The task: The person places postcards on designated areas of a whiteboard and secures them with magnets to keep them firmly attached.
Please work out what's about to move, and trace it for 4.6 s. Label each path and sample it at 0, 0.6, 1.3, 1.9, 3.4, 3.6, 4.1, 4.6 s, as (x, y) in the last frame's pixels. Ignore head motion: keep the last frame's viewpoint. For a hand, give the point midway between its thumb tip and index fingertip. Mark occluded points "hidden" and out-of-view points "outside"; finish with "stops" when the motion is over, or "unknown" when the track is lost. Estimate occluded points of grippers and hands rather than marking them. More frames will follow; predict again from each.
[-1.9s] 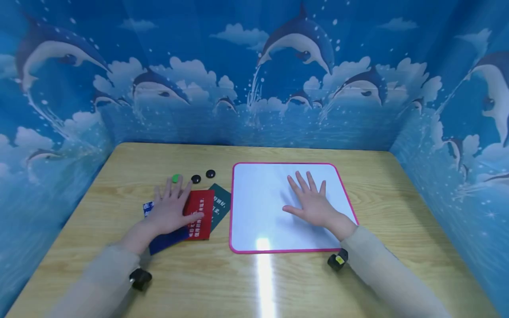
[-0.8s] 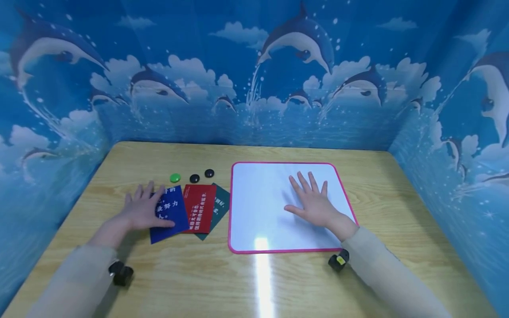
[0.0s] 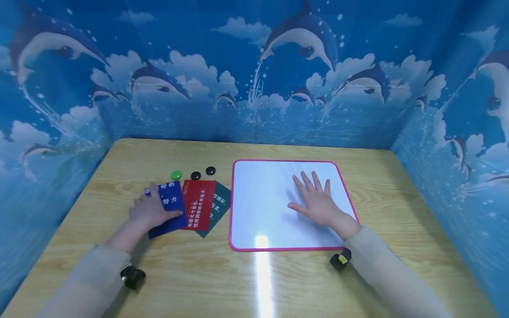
blue postcard: (167, 208) (166, 208) (166, 207) (160, 207) (222, 195) (232, 198) (243, 203) (244, 204)
left hand: (164, 199) (146, 195) (143, 190) (138, 189) (206, 173) (216, 174) (228, 173) (222, 173)
right hand: (291, 190) (291, 191) (320, 193) (333, 200) unknown

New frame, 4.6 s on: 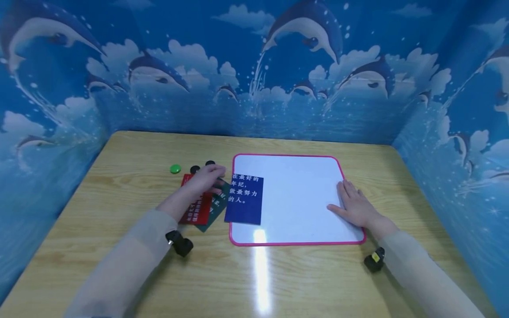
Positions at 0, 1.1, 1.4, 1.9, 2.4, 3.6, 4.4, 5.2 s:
left hand: (223, 168) (199, 162) (193, 161) (190, 160) (188, 160) (174, 168) stops

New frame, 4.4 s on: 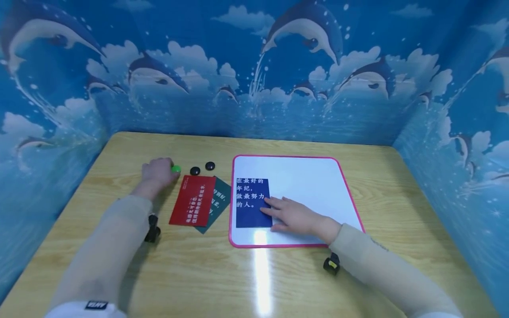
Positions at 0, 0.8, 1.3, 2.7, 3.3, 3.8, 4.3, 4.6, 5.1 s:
green round magnet: (176, 169) (175, 167) (187, 164) (247, 176) (250, 180) stops
left hand: (173, 170) (173, 168) (185, 164) (247, 177) (250, 180) (249, 180) (236, 174) (222, 176) (193, 183)

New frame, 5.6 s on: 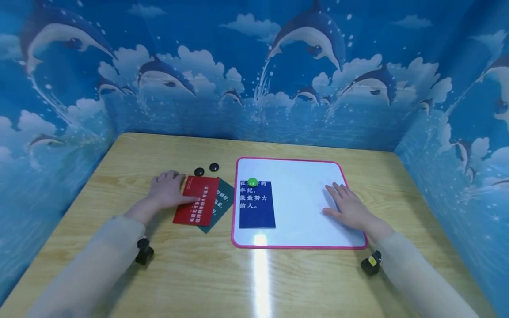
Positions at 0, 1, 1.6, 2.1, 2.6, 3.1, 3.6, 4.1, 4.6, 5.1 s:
red postcard: (197, 201) (196, 199) (194, 195) (196, 193) (202, 192) (205, 188) (213, 186) (226, 186) (245, 188) (272, 200)
left hand: (188, 187) (188, 187) (182, 178) (181, 177) (185, 175) (188, 172) (196, 170) (210, 168) (231, 169) (255, 177)
right hand: (324, 198) (336, 201) stops

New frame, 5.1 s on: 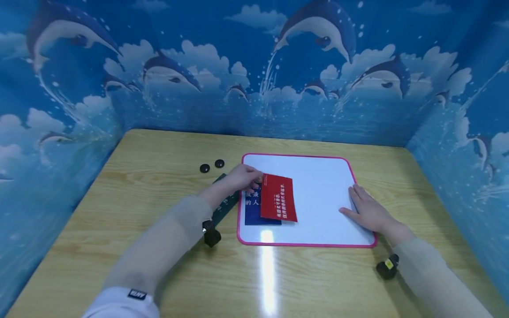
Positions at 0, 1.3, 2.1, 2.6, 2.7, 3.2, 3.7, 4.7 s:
red postcard: (278, 197) (281, 200) (281, 200) hidden hidden hidden hidden (291, 202)
left hand: (261, 174) (215, 163) (204, 162) (200, 160) (200, 160) (205, 161) (207, 163) (203, 166)

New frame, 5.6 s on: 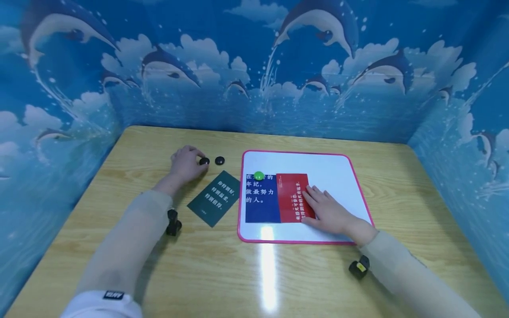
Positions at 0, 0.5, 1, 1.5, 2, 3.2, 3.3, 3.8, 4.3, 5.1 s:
black round magnet: (204, 161) (211, 159) (226, 158) (255, 158) (282, 167) (299, 176) stops
left hand: (204, 161) (213, 159) (227, 158) (256, 158) (283, 168) (300, 176) (300, 176) (300, 176) (299, 176) (284, 168)

